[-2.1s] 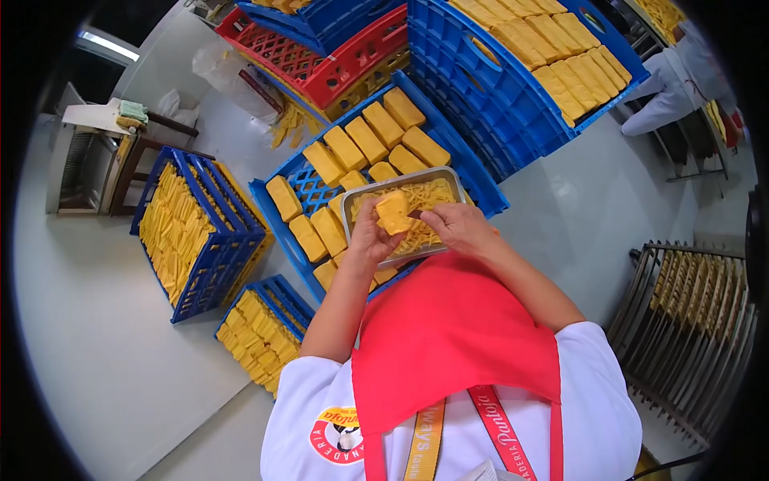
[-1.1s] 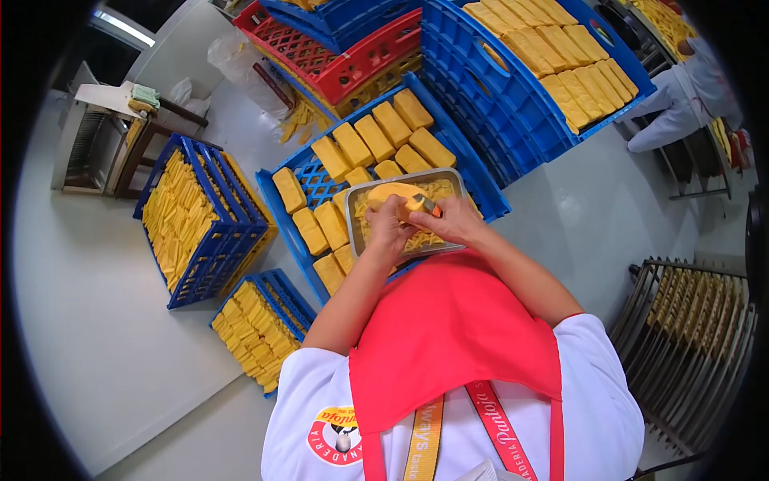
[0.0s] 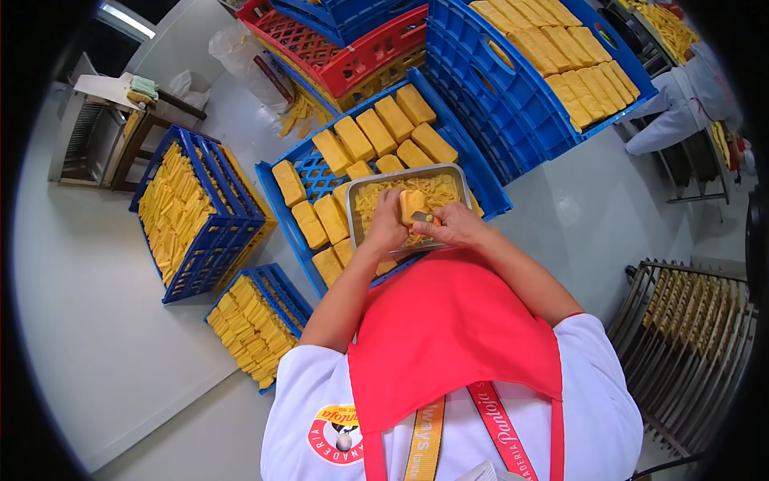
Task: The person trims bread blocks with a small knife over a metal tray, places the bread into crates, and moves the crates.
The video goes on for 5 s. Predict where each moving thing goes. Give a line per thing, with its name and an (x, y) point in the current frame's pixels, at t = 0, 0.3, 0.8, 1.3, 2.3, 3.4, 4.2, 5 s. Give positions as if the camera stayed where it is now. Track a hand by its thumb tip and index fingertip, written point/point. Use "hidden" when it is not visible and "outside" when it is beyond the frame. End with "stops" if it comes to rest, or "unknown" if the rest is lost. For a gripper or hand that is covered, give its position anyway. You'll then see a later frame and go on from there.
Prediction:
small knife with orange handle: (430, 219) (452, 211) (471, 228) (475, 223) (443, 199) (451, 237) (427, 210) (421, 204)
yellow bread block: (412, 206) (356, 182) (307, 163) (309, 170) stops
yellow bread block: (333, 152) (333, 152) (333, 152) (334, 155) (416, 215) (404, 211) (402, 225) (396, 211)
left hand: (415, 222)/(404, 193) (369, 203)/(340, 181) (340, 156)/(329, 146) (333, 161)/(319, 150) (411, 216)/(402, 192) (412, 225)/(395, 198) (406, 243)/(396, 203) (409, 225)/(385, 198)
right hand: (417, 236)/(445, 236) (447, 227)/(459, 211) (469, 241)/(479, 233) (481, 227)/(487, 236) (438, 191)/(439, 210) (422, 202)/(428, 228) (415, 225)/(435, 224) (411, 214)/(431, 224)

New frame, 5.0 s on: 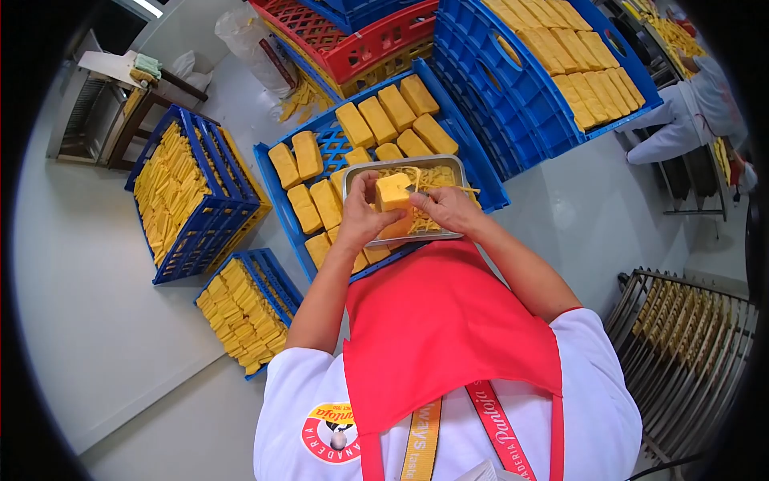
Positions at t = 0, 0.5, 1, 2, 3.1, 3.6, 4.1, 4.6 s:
small knife with orange handle: (419, 192) (413, 198) (422, 190) (439, 185) (441, 229) (430, 194) (438, 194) (428, 198)
left hand: (405, 212)/(383, 184) (411, 198)/(383, 187) (402, 216)/(391, 182) (392, 183)/(375, 169) (385, 193)/(390, 182) (396, 189)/(368, 191) (384, 177)/(396, 186) (396, 182)/(413, 192)
right hand: (409, 201)/(428, 213) (401, 206)/(421, 217) (424, 187)/(436, 200) (431, 182)/(443, 205) (418, 189)/(424, 222) (407, 216)/(436, 209) (417, 230)/(443, 200) (412, 230)/(435, 208)

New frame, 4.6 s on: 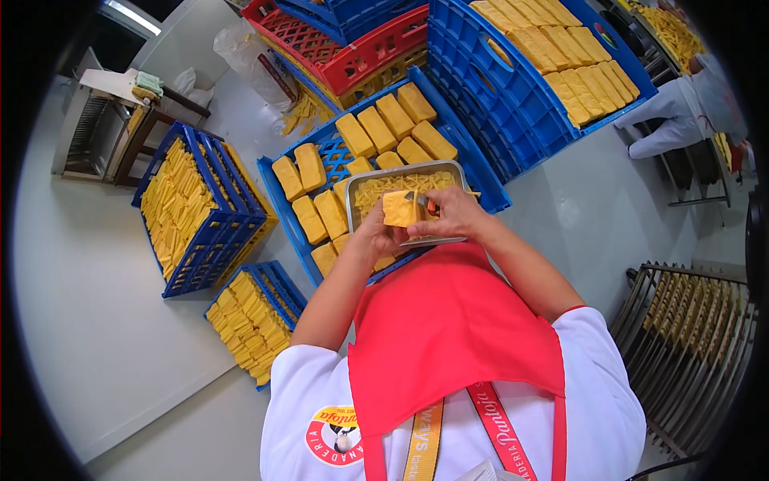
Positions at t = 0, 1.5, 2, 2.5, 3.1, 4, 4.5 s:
small knife with orange handle: (428, 203) (430, 185) (420, 216) (452, 208) (469, 204) (458, 212) (470, 229)
yellow bread block: (401, 209) (405, 210) (403, 197) (370, 173) (330, 152) (327, 160) (327, 160)
left hand: (396, 189)/(413, 199) (400, 210)/(398, 177) (397, 192)/(391, 171) (389, 198)/(362, 167) (344, 160)/(326, 153) (354, 141)/(347, 127) (349, 134)/(324, 135)
right hand: (413, 236)/(435, 213) (430, 188)/(432, 199) (416, 220)/(430, 235) (446, 216)/(455, 205) (469, 210)/(469, 187) (460, 216)/(463, 220) (472, 235)/(471, 241)

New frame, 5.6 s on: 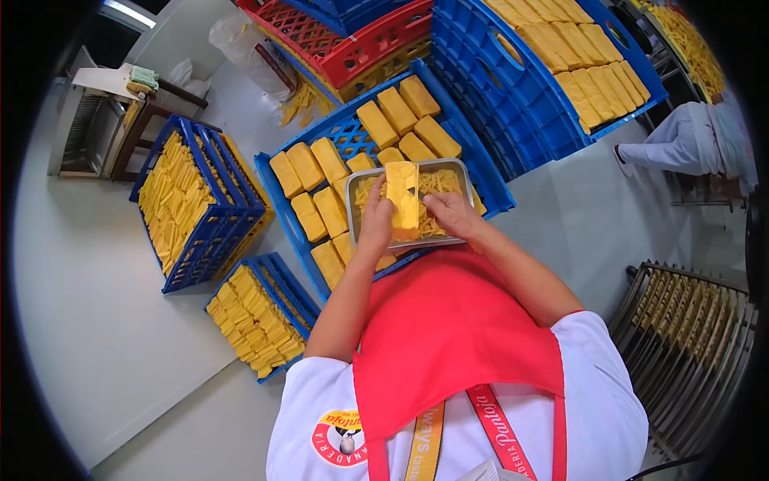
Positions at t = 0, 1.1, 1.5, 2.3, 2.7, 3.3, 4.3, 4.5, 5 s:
small knife with orange handle: (421, 195) (420, 201) (425, 212) (424, 201) (427, 208) (425, 201) (435, 186) (427, 195) (420, 222)
yellow bread block: (402, 200) (396, 220) (395, 221) (395, 206) (402, 199) (407, 208) (407, 217) (404, 213) (400, 209)
left hand: (391, 204)/(389, 176) (396, 240)/(392, 202) (405, 247)/(393, 199) (413, 217)/(383, 197) (418, 210)/(387, 199) (412, 228)/(400, 194) (409, 195)/(409, 188) (405, 190)/(406, 188) (396, 184)/(403, 188)
right hand: (427, 198)/(430, 213) (414, 244)/(434, 210) (413, 229)/(432, 228) (411, 212)/(432, 216) (409, 216)/(429, 224) (428, 199)/(440, 209) (435, 184)/(438, 193) (430, 194)/(432, 204) (413, 229)/(432, 235)

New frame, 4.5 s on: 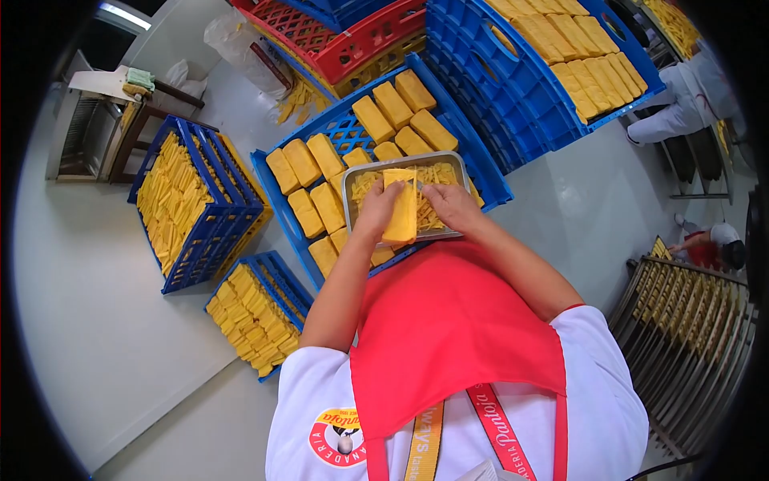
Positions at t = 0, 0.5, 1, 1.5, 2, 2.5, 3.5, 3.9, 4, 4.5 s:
small knife with orange handle: (423, 188) (416, 214) (423, 197) (422, 201) (422, 201) (423, 199) (414, 210) (439, 210) (440, 212) (452, 212)
yellow bread block: (400, 206) (396, 202) (399, 197) (396, 210) (398, 202) (400, 193) (405, 194) (349, 157) (331, 129) (345, 131)
left hand: (401, 183)/(402, 181) (392, 177)/(399, 182) (400, 216)/(387, 183) (399, 231)/(390, 188) (412, 219)/(387, 187) (412, 208)/(382, 191) (411, 216)/(394, 183) (347, 145)/(328, 140) (329, 119)/(303, 116) (348, 113)/(322, 113)
right hand: (426, 186)/(429, 197) (409, 221)/(430, 228) (411, 204)/(427, 216) (406, 219)/(425, 213) (406, 213)/(427, 214) (406, 208)/(427, 214) (415, 211)/(429, 225) (432, 222)/(448, 209) (436, 224)/(448, 211) (449, 220)/(458, 214)

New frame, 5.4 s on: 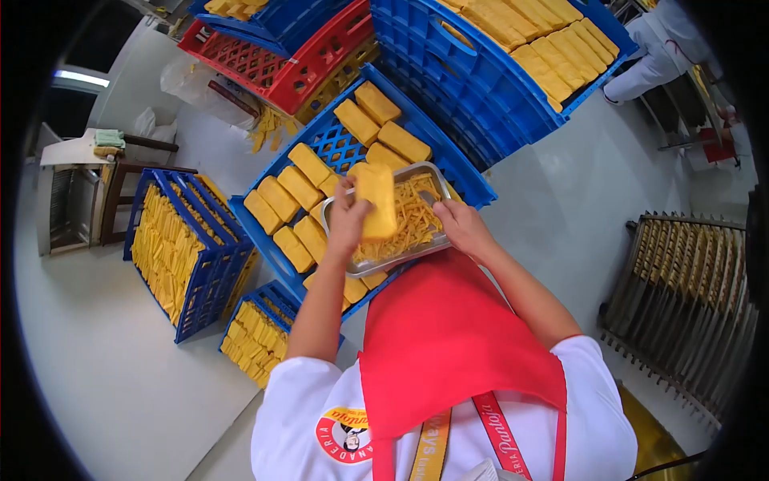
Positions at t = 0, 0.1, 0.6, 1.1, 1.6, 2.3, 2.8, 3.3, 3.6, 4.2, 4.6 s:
small knife with orange handle: (433, 202) (433, 193) (408, 231) (405, 234) (395, 248) (397, 243) (400, 238) (419, 225) (406, 215) (406, 221) (409, 224)
yellow bread block: (375, 201) (393, 225) (391, 242) (372, 226) (365, 223) (376, 235) (383, 235) (352, 222) (366, 226) (380, 221) (385, 226)
left hand: (369, 203)/(355, 178) (385, 228)/(372, 200) (382, 243)/(371, 219) (370, 226)/(357, 221) (367, 223)/(345, 232) (361, 222)/(380, 223) (363, 220)/(382, 221) (362, 232)/(345, 206) (371, 230)/(358, 214) (394, 234)/(370, 209) (386, 238)/(374, 214)
right hand: (437, 206)/(441, 218) (431, 200)/(436, 213) (416, 235)/(420, 246) (391, 252)/(414, 242) (378, 263)/(408, 250) (392, 273)/(411, 240) (391, 268)/(413, 237) (404, 254)/(421, 225) (399, 252)/(420, 218) (392, 250)/(419, 225) (397, 254)/(421, 224)

